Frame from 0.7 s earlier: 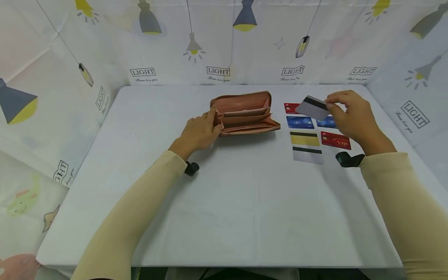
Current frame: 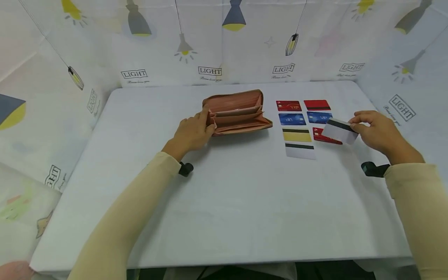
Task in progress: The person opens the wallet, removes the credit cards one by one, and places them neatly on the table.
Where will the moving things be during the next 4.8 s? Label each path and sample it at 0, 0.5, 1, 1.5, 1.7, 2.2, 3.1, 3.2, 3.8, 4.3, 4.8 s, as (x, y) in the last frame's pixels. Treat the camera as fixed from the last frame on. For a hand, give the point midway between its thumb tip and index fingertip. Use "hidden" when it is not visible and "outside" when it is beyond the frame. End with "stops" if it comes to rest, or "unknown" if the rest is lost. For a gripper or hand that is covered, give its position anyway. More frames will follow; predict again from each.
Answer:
brown zip wallet: (236, 113) (236, 113) (236, 113) (236, 113) (235, 113) (232, 113) (231, 115) (231, 115) (231, 116) (231, 119) (233, 126)
silver card with black stripe: (340, 131) (334, 152) (333, 153) (331, 152) stops
right hand: (351, 123) (342, 143) (339, 140) (296, 118) (265, 116) (251, 114) (246, 109) (247, 110) (248, 107) (248, 109) (250, 122)

